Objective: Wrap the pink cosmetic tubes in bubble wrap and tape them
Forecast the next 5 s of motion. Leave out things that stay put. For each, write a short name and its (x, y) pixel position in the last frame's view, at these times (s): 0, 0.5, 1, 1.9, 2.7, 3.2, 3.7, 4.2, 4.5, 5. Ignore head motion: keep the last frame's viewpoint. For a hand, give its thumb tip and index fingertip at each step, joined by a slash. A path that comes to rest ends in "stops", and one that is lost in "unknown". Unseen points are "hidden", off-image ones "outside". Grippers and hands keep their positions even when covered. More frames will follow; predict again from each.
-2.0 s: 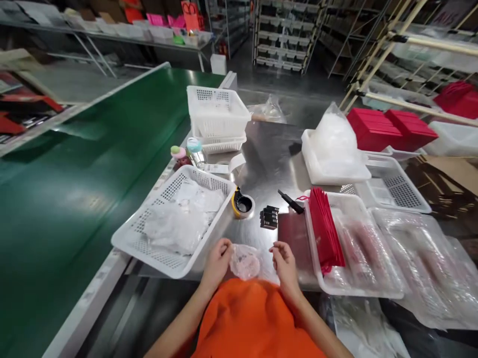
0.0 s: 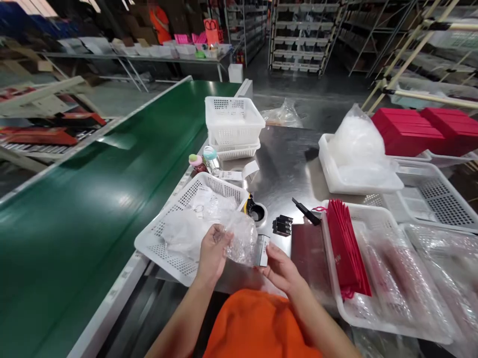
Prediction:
small black box with white label: (263, 251) (252, 268) (264, 258) hidden (260, 264) hidden hidden hidden hidden hidden
small black box with white label: (281, 232) (281, 232) (281, 232) (281, 232) (282, 230) (257, 250) (263, 247) (257, 249) (252, 250) (241, 254)
clear bubble wrap pouch: (239, 239) (237, 240) (252, 245) (257, 265) (278, 270) (278, 270) (278, 270) (278, 270) hidden hidden
clear bubble wrap pouch: hidden hidden hidden hidden (224, 235) (243, 221) (257, 237) (246, 266) (257, 264) (255, 270)
left hand: (233, 229)/(222, 230) (244, 251)/(239, 256) (252, 256)/(253, 258) (226, 246)/(227, 240) (214, 212)/(207, 228) (252, 243)/(249, 252) (258, 259)/(255, 272) (237, 252)/(234, 262) (257, 264)/(256, 272) (210, 230)/(215, 227)
right hand: (267, 246)/(259, 242) (257, 262)/(252, 251) (264, 256)/(263, 252) (262, 263)/(258, 258) (283, 231)/(279, 230) (264, 242)/(256, 240) (265, 251)/(266, 252) (245, 270)/(238, 263) (274, 253)/(268, 247) (282, 226)/(279, 225)

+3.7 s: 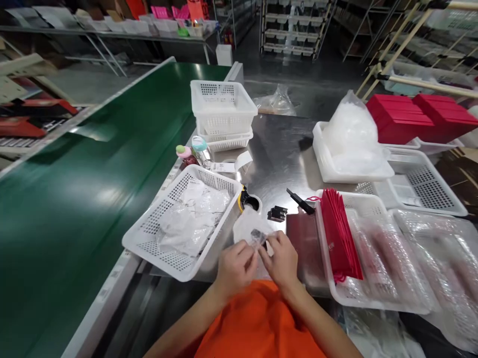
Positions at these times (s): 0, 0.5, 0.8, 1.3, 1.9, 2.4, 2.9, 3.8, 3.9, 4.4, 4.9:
small black box with white label: (259, 239) (251, 242) (246, 244) (236, 249) stops
small black box with white label: (276, 217) (276, 217) (276, 217) (274, 213) (262, 225) (248, 243) (265, 232) (249, 249) (246, 253) hidden hidden
clear bubble wrap pouch: (252, 232) (241, 260) (253, 257) (251, 263) stops
clear bubble wrap pouch: hidden hidden hidden (178, 224) (206, 212) (233, 232) (211, 238) (251, 256) (246, 257) (262, 257) (264, 253)
left hand: (254, 251)/(252, 264) (232, 245)/(230, 255) (253, 255)/(253, 263) (205, 224)/(209, 221) (197, 213)/(193, 211) (225, 233)/(215, 238) (202, 236)/(189, 245) (240, 255)/(233, 265) (227, 248)/(223, 259) (251, 259)/(254, 266) (184, 223)/(182, 215)
right hand: (261, 243)/(262, 244) (242, 262)/(235, 255) (270, 244)/(265, 238) (277, 217)/(275, 216) (265, 225)/(259, 218) (249, 241)/(246, 235) (262, 232)/(264, 229) (247, 246)/(249, 241) (239, 252)/(240, 245) (270, 223)/(266, 220) (279, 210)/(276, 210)

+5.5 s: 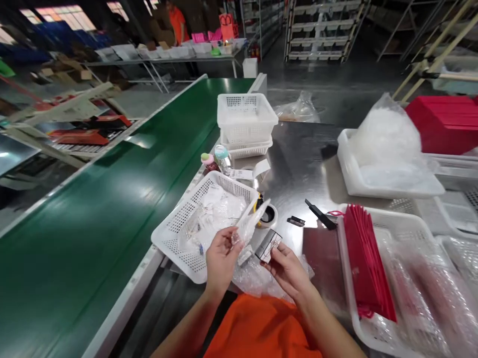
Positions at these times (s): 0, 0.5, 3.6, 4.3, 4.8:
small black box with white label: (269, 247) (277, 275) (254, 267) (254, 270) hidden
clear bubble wrap pouch: (249, 225) (266, 248) (278, 272) (275, 279) (259, 271)
left hand: (243, 239)/(235, 232) (259, 278)/(256, 274) (262, 252)/(260, 247) (263, 253)/(264, 253) unknown
right hand: (270, 248)/(265, 242) (275, 266)/(268, 258) (304, 253)/(302, 256) (278, 273)/(279, 262) (265, 248)/(265, 248)

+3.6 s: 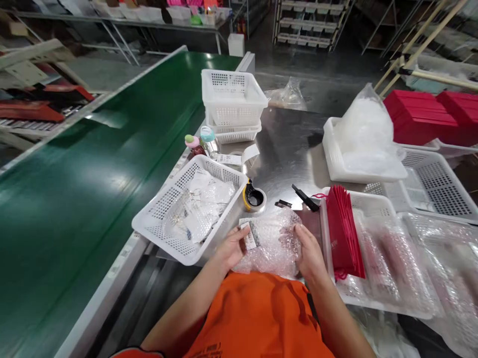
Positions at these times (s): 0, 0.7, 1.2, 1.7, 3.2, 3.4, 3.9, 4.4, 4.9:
small black box with white label: (285, 204) (285, 204) (285, 204) (285, 204) (280, 223) (272, 229) (260, 247) (274, 240) (286, 233)
clear bubble wrap pouch: (269, 244) (266, 251) (250, 247) (257, 248) (256, 245) (256, 245) hidden hidden hidden
clear bubble wrap pouch: hidden hidden hidden (199, 210) (224, 200) (244, 203) (241, 230) (255, 245) (258, 239)
right hand: (293, 225)/(291, 229) (269, 245)/(269, 237) (256, 226)/(256, 226) (258, 225)/(262, 221) (279, 220)/(277, 219) (271, 229)/(270, 225) (258, 249)/(254, 240) (275, 236)/(272, 234) (283, 233)/(286, 229)

